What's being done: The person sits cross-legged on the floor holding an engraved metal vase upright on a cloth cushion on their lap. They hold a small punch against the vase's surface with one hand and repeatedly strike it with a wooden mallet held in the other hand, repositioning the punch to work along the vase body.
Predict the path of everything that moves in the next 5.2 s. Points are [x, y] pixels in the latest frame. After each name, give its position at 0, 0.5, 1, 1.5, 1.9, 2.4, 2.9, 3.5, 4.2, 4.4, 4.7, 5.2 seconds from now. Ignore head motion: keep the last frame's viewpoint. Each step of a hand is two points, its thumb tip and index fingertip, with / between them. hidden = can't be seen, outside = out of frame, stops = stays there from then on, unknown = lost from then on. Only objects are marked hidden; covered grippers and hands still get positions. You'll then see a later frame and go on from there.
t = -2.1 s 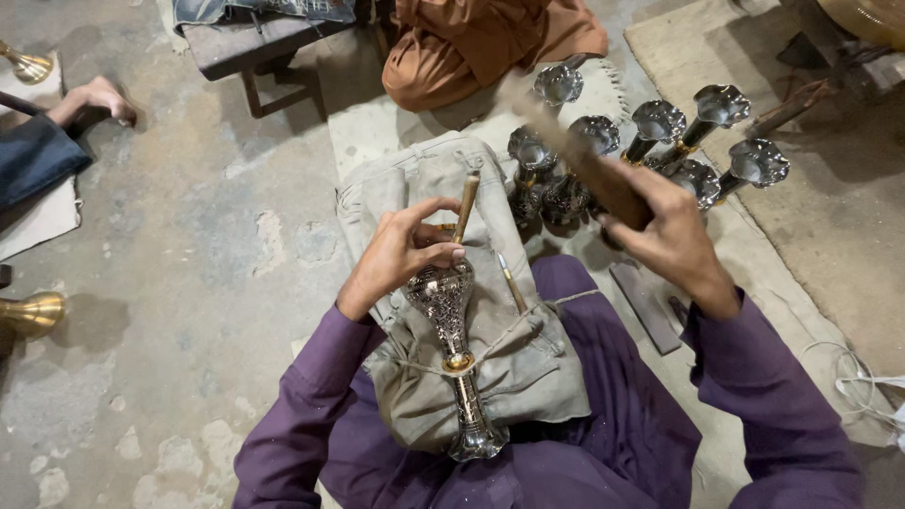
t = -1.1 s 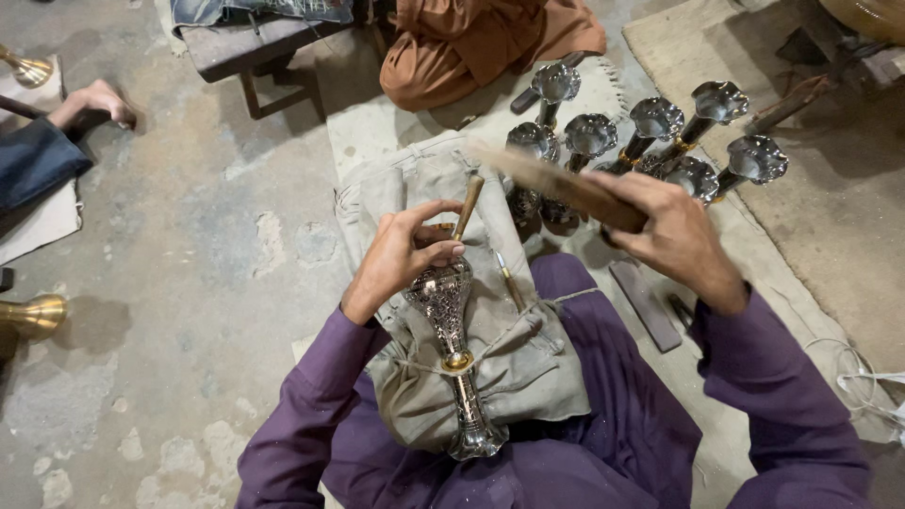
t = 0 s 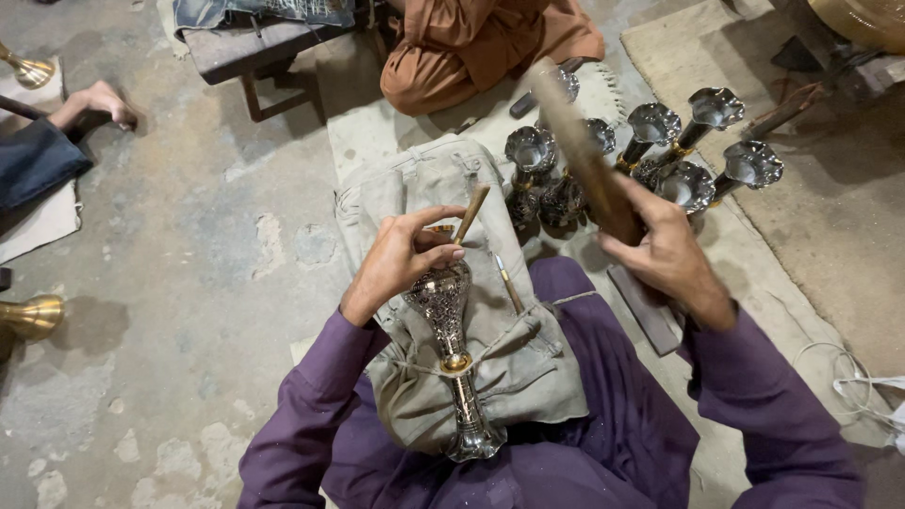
long flat wooden mallet: [590, 165] [595, 201] [597, 208] [591, 179] [590, 166] [593, 173] [590, 192] [572, 208] [568, 223] [576, 221] [601, 197] [586, 209]
right hand: [598, 239]/[605, 169] [591, 266]/[601, 208] [583, 264]/[592, 232] [614, 234]/[609, 172] [607, 233]/[608, 162] [594, 237]/[607, 168] [597, 247]/[600, 177] [610, 258]/[593, 199] [599, 270]/[585, 211] [603, 270]/[594, 210] [603, 247]/[616, 187] [615, 256]/[601, 197]

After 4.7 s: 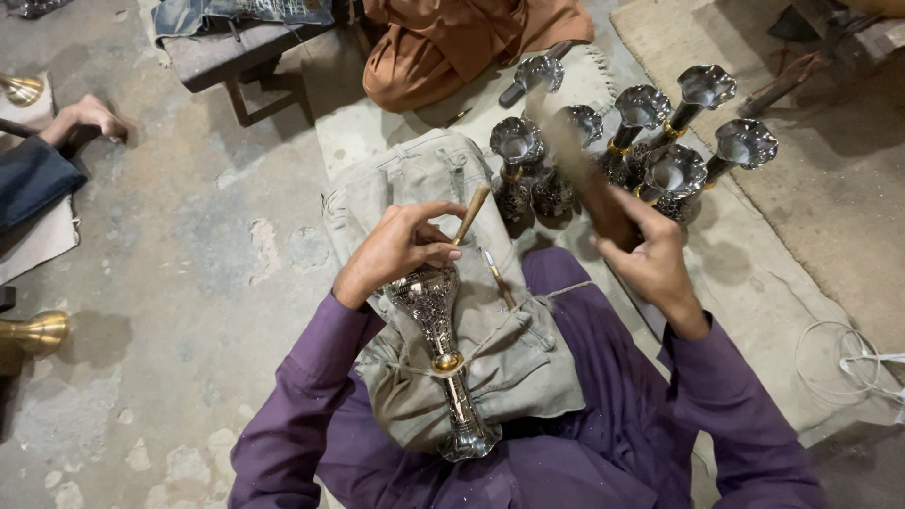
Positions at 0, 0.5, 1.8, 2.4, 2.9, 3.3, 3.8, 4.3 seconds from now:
small brown engraving punch: [470, 216] [460, 211] [464, 210] [466, 210] [470, 211] [418, 205] [280, 428] [391, 454]
long flat wooden mallet: [591, 187] [576, 199] [578, 190] [584, 205] [587, 209] [577, 232] [646, 340] [645, 310]
left hand: [458, 252]/[465, 212] [456, 246]/[456, 210] [456, 244]/[460, 207] [461, 244]/[464, 204] [459, 246]/[464, 206] [424, 231]/[421, 191] [291, 398]/[284, 392] [424, 432]/[401, 461]
right hand: [596, 237]/[605, 175] [608, 246]/[590, 186] [606, 234]/[589, 174] [595, 246]/[576, 187] [604, 254]/[584, 193] [616, 263]/[597, 219] [633, 333]/[635, 307] [626, 299]/[619, 277]

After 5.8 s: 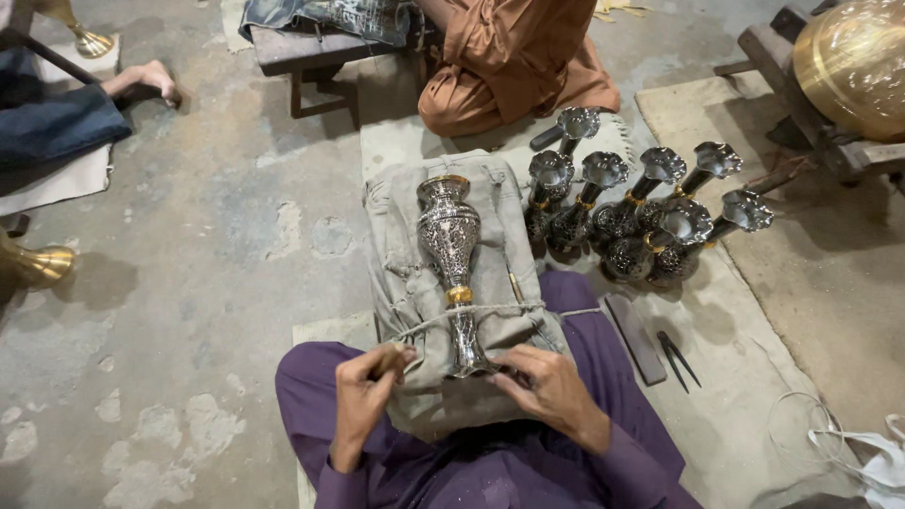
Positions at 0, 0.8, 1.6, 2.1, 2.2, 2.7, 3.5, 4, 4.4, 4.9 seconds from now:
small brown engraving punch: [402, 356] [409, 303] [356, 371] [392, 332] [397, 327] [430, 307] [456, 297] [459, 292] stops
long flat wooden mallet: hidden hidden hidden hidden hidden [626, 329] [658, 314] [583, 245] [563, 247] [582, 253]
thin grey rope: [482, 308] [472, 272] [485, 295] stops
left hand: [399, 356]/[414, 333] [421, 285]/[424, 264] [356, 357]/[366, 348] [412, 348]/[382, 311] [422, 348]/[388, 310] [450, 328]/[420, 291] [461, 321]/[447, 284] stops
right hand: [493, 378]/[489, 353] [463, 271]/[462, 267] [499, 386]/[480, 366] [495, 405]/[470, 381] [486, 406]/[472, 381] [614, 320]/[605, 300] [653, 332]/[665, 335] [617, 284]/[604, 228] [583, 273]/[557, 222] [590, 275]/[560, 226]

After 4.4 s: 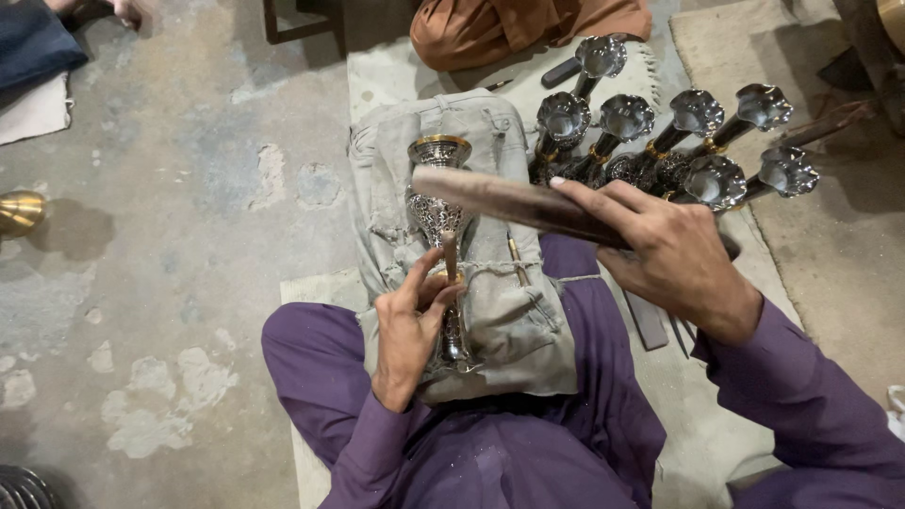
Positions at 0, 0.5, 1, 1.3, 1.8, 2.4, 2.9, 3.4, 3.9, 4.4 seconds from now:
long flat wooden mallet: [568, 213] [590, 221] [587, 208] [592, 224] [573, 203] [573, 203] [579, 210] [587, 222] [599, 223] [590, 218]

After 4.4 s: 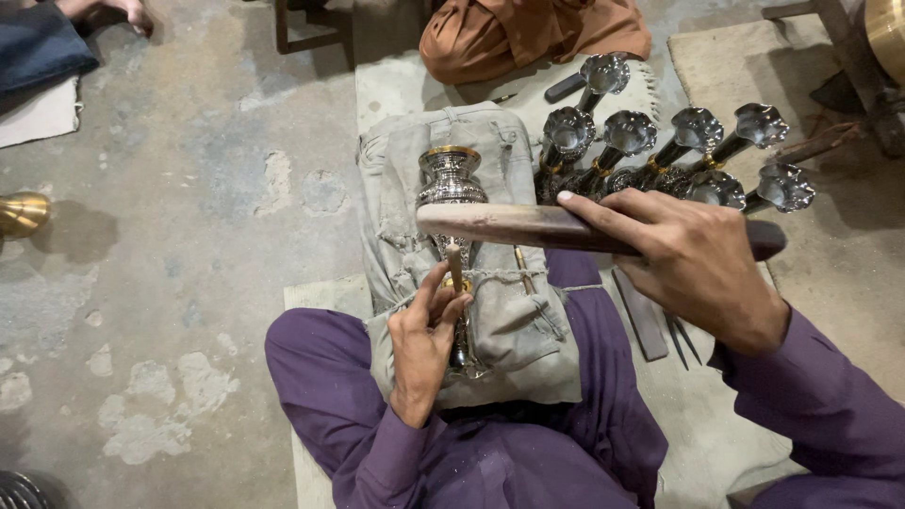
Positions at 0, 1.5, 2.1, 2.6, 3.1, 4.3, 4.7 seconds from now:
left hand: [462, 296]/[446, 259] [458, 299]/[446, 258] [457, 301]/[445, 260] [459, 297]/[447, 255] [459, 299]/[446, 257] [461, 293]/[448, 247] [196, 346]/[232, 308]

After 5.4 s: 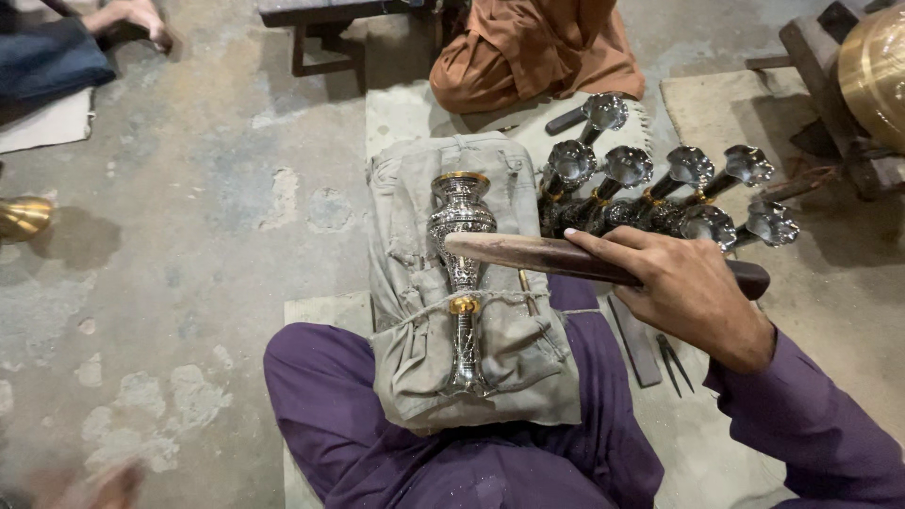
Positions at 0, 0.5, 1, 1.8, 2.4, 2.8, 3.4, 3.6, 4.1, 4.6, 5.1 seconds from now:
small brown engraving punch: hidden [437, 292] [458, 297] [461, 296] [461, 295] [462, 299] [464, 298] [469, 294] stops
long flat wooden mallet: [602, 262] [609, 267] [599, 264] [591, 242] [592, 235] [604, 253] [610, 250] [589, 228] [594, 229] [606, 243] [618, 246]
left hand: [107, 403]/[75, 395] [450, 321]/[426, 277] [467, 325]/[451, 283] [468, 324]/[452, 286] [469, 325]/[453, 286] stops
right hand: [614, 288]/[565, 228] [624, 291]/[573, 232] [607, 279]/[563, 238] [600, 266]/[563, 211] [606, 267]/[574, 206] [600, 274]/[560, 221] [602, 272]/[571, 220] [605, 273]/[577, 207] [616, 261]/[587, 206] [618, 269]/[584, 214] [618, 270]/[585, 219]

